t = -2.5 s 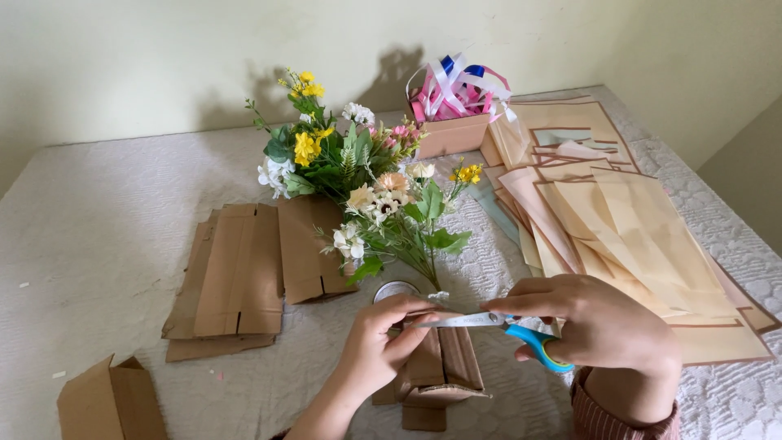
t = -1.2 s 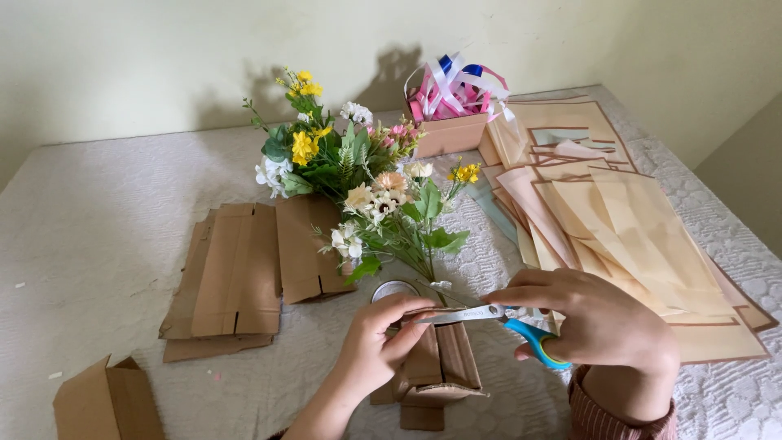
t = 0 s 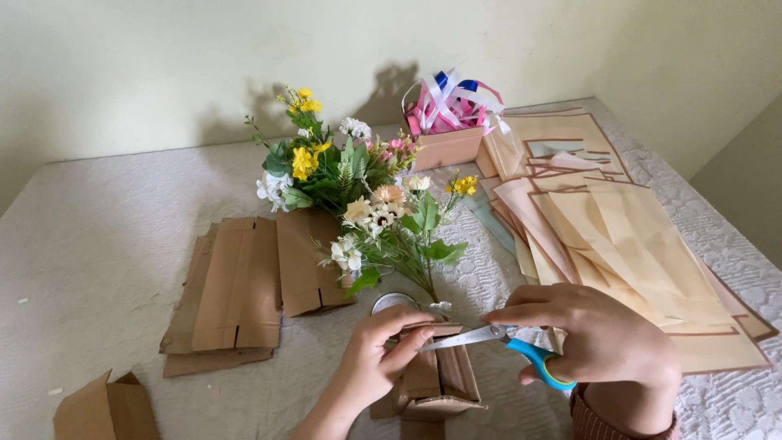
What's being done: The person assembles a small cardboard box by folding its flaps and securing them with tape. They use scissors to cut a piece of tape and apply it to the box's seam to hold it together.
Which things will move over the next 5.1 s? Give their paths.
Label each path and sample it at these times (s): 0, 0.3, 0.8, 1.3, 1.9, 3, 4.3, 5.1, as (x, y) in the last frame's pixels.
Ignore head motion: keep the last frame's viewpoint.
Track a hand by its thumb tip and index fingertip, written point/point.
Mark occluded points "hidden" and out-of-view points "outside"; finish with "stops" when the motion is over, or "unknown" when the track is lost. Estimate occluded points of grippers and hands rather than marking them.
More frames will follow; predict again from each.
blue-handled scissors: (503, 335) (499, 328) (499, 333) (499, 328) (497, 328) (495, 326) (496, 330) (520, 322)
right hand: (516, 382)/(485, 324) (511, 376)/(481, 319) (511, 374)/(482, 320) (510, 370)/(481, 318) (507, 363)/(479, 320) (507, 361)/(478, 319) (529, 333)/(479, 321) (529, 360)/(500, 313)

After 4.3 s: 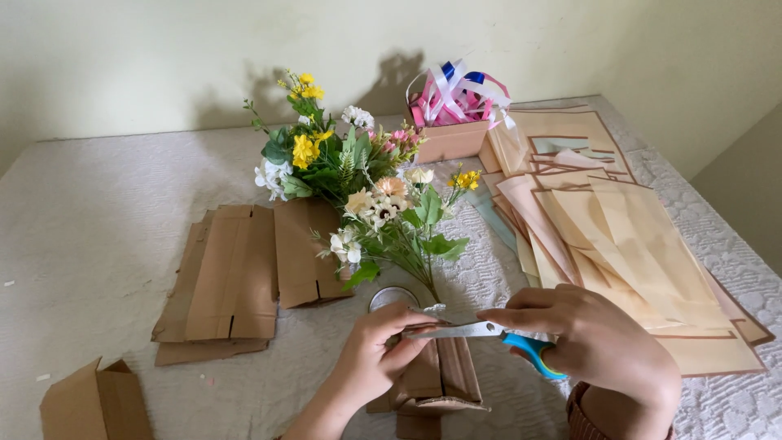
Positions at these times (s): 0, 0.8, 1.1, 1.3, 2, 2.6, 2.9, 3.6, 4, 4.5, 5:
blue-handled scissors: (499, 331) (523, 324) (511, 327) (503, 326) (505, 345) (484, 354) (485, 354) (485, 354) (486, 369) (510, 354) (520, 337)
small piece of clear tape: (434, 308) (441, 299) (443, 295) (444, 293) (445, 315) (423, 334) (420, 332) hidden hidden hidden hidden
left hand: (428, 333)/(439, 322) (433, 331)/(440, 324) (431, 328)/(442, 319) (429, 329)/(441, 323) (428, 331)/(422, 291) (426, 344)/(420, 327) (423, 344)/(416, 323) (425, 341)/(422, 336) (424, 366)/(424, 357) (343, 326)/(348, 326) (391, 324)/(375, 330)
right hand: (532, 335)/(481, 322) (530, 362)/(502, 315) (516, 393)/(493, 321) (510, 382)/(487, 320) (513, 378)/(484, 329) (507, 372)/(463, 339) (526, 369)/(463, 339) (512, 368)/(465, 339) (517, 390)/(464, 355) (517, 390)/(486, 339) (526, 364)/(498, 327)

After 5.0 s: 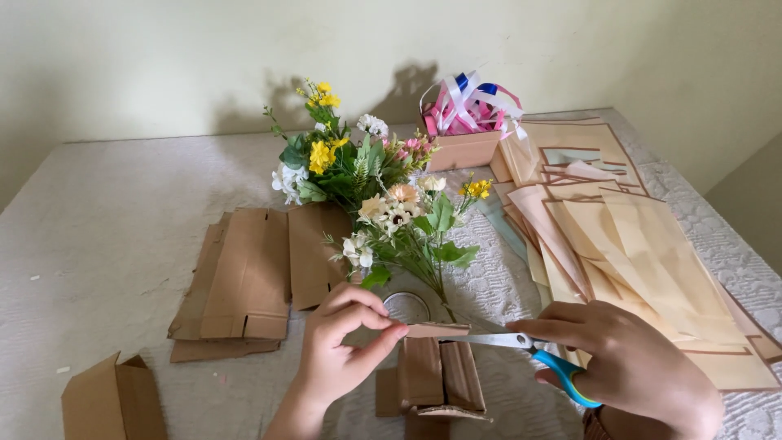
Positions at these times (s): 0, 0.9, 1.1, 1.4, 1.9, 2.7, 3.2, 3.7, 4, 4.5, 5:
blue-handled scissors: (528, 343) (523, 343) (524, 343) (520, 339) (518, 345) (516, 348) (520, 350) (526, 359) (522, 359) (515, 365) (514, 364)
small cardboard box: (440, 372) (440, 374) (440, 374) (440, 374) (446, 391) (447, 389) (450, 392) (453, 396) (451, 397) stops
left hand: (402, 326)/(386, 332) (390, 322)/(360, 344) (370, 308)/(388, 299) (418, 340)/(425, 306) (450, 348)/(461, 345) (446, 353)/(456, 336) (451, 358)/(464, 343) (452, 364)/(467, 350) (452, 363)/(467, 348) (462, 369)/(473, 350) (461, 366)/(471, 351)
right hand: (533, 371)/(506, 333) (526, 367)/(498, 332) (525, 368)/(498, 332) (542, 356)/(498, 329) (533, 364)/(496, 333) (520, 373)/(497, 341) (525, 368)/(501, 342) (553, 365)/(509, 353) (539, 376)/(505, 350) (522, 395)/(493, 349) (518, 393)/(490, 349)

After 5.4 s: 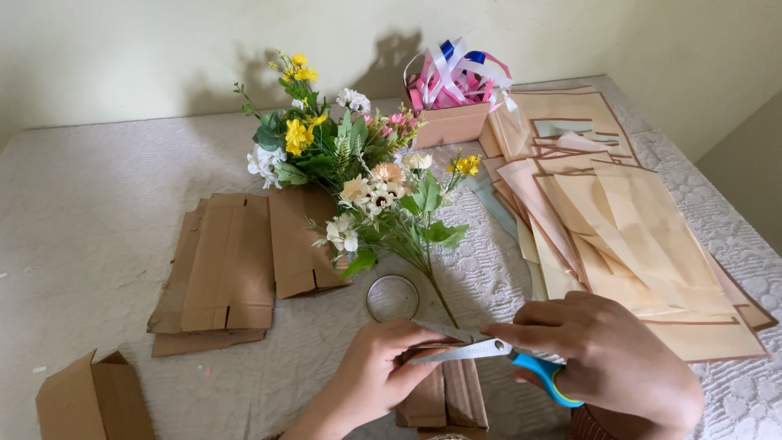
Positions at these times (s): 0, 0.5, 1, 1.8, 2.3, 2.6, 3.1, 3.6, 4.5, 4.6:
blue-handled scissors: (507, 348) (518, 338) (509, 346) (510, 359) (512, 360) (520, 347) (513, 346) (515, 354) (517, 362) (517, 363)
left hand: (443, 355)/(457, 340) (447, 351)/(462, 335) (445, 357)/(461, 339) (450, 362)/(463, 343) (454, 361)/(457, 359) (452, 356)/(464, 342) (447, 352)/(460, 346) (453, 361)/(465, 345) (456, 369)/(469, 346) (457, 369)/(468, 351)
right hand: (510, 366)/(480, 333) (523, 352)/(494, 326) (513, 363)/(486, 330) (551, 365)/(491, 340) (552, 357)/(498, 342) (519, 376)/(494, 333) (512, 373)/(492, 330) (517, 373)/(492, 336) (544, 355)/(493, 340) (551, 355)/(493, 341)

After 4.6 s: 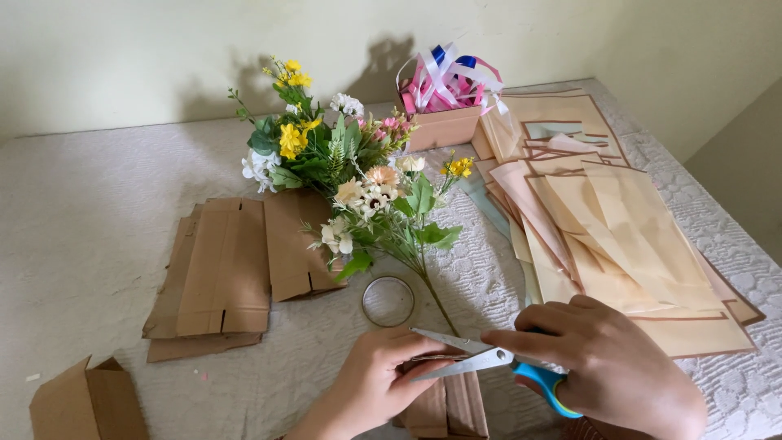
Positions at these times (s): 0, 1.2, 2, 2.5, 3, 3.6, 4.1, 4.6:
blue-handled scissors: (508, 358) (521, 334) (474, 273) (458, 281) (448, 270) (438, 279) stops
small cardboard box: (445, 398) (439, 392) (422, 378) (421, 353) (422, 351) (419, 353) (420, 361) (422, 368)
left hand: (450, 366)/(461, 348) (448, 357)/(457, 343) (423, 344)/(445, 336) (408, 312)/(426, 315) (402, 310)/(401, 325) (401, 312)/(386, 341) (398, 316)/(398, 344) (402, 363)/(430, 314)
right hand: (542, 351)/(485, 338) (523, 355)/(497, 323) (459, 304)/(473, 270) (453, 317)/(448, 246) (452, 301)/(442, 270) (455, 314)/(455, 313) (445, 386)/(424, 388) (449, 386)/(435, 392)

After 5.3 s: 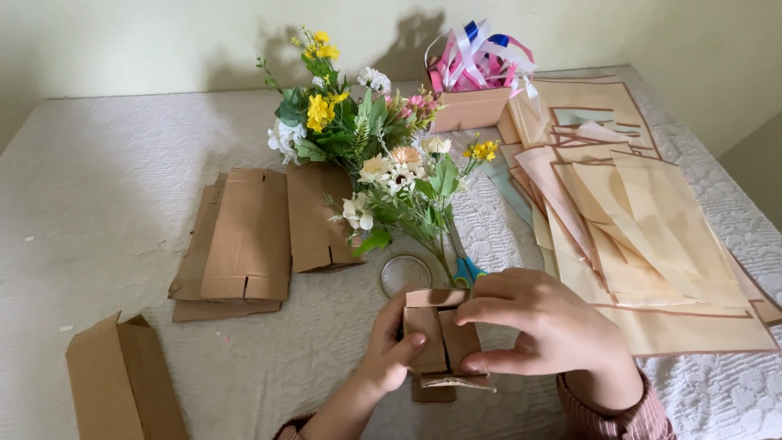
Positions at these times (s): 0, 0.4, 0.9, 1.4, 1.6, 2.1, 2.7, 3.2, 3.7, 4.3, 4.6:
left hand: (422, 332)/(443, 295) (423, 342)/(439, 309) (420, 344)/(433, 302) (419, 343)/(435, 301) (419, 344)/(438, 303) (419, 345)/(437, 305) (419, 349)/(436, 308) (416, 344)/(431, 311) (413, 339)/(402, 312) (418, 395)/(433, 342) (421, 397)/(430, 334)
right hand: (462, 368)/(461, 327) (471, 388)/(448, 325) (466, 377)/(447, 325) (465, 378)/(444, 326) (465, 379)/(444, 328) (465, 382)/(447, 331) (465, 386)/(449, 333) (463, 381)/(437, 337) (470, 380)/(442, 368) (467, 378)/(445, 354) (461, 377)/(431, 322)

